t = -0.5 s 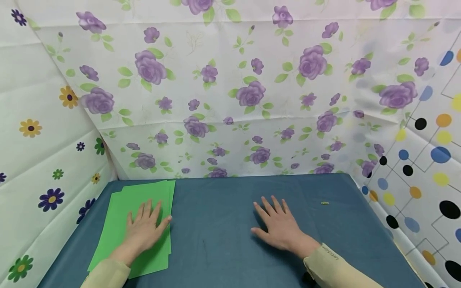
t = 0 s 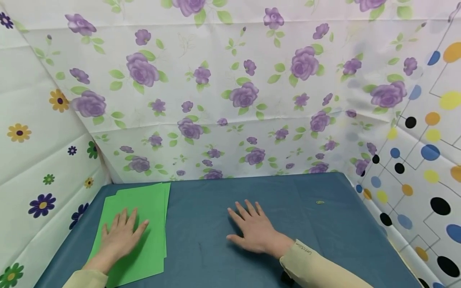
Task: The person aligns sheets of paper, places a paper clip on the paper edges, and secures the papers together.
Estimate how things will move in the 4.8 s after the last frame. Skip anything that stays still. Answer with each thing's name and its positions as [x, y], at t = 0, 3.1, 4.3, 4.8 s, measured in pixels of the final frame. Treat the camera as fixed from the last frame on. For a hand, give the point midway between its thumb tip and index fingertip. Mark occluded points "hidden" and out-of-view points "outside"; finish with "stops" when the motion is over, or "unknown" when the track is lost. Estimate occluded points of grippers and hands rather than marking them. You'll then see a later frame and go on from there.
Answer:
stack of green paper sheets: [133, 229] [152, 228] [215, 228] [238, 230]
left hand: [143, 212] [131, 214] [194, 217] [214, 219]

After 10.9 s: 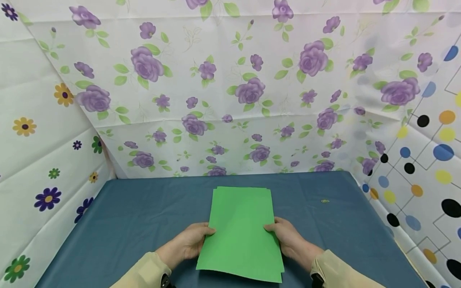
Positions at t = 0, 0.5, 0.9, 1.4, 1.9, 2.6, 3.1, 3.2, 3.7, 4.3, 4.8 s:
stack of green paper sheets: [241, 230] [241, 232] [239, 231] [240, 222] [239, 209] [239, 196] [237, 184] [237, 183] [236, 178] stops
left hand: [215, 226] [214, 227] [213, 223] [213, 215] [213, 205] [212, 195] [211, 186] stops
right hand: [263, 220] [263, 221] [261, 221] [260, 214] [260, 202] [260, 189] [259, 182] stops

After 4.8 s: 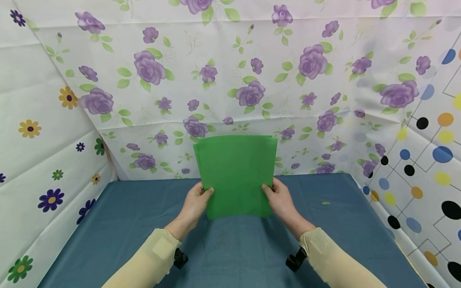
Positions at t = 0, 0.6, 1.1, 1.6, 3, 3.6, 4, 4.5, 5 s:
left hand: [212, 185] [212, 186] [213, 189] [212, 183] [212, 175] stops
right hand: [258, 181] [258, 184] [257, 185] [261, 179] [261, 170] [260, 145] [243, 141] [208, 151] [203, 156]

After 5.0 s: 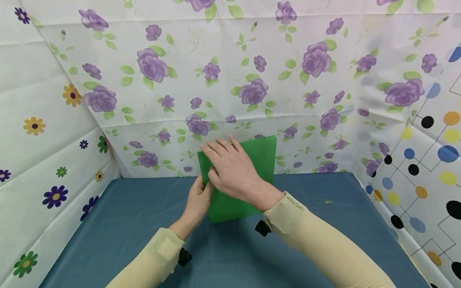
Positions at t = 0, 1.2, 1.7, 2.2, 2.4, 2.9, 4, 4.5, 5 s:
stack of green paper sheets: [239, 183] [240, 184] [241, 184] [240, 184] [240, 184] [243, 196] [246, 211] stops
left hand: [214, 175] [214, 172] [215, 173] [215, 172] [215, 174] [217, 177] [221, 192] stops
right hand: [206, 154] [270, 146] [265, 168] [264, 172] [263, 173] [266, 178] [265, 193] stops

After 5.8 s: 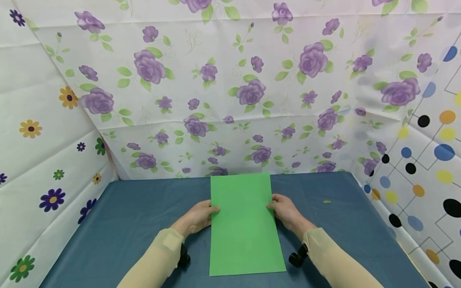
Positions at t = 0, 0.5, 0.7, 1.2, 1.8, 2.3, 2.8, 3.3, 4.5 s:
right hand: [262, 198] [262, 199] [262, 199] [262, 199] [268, 196] [288, 193] [309, 194] [321, 203] [309, 206]

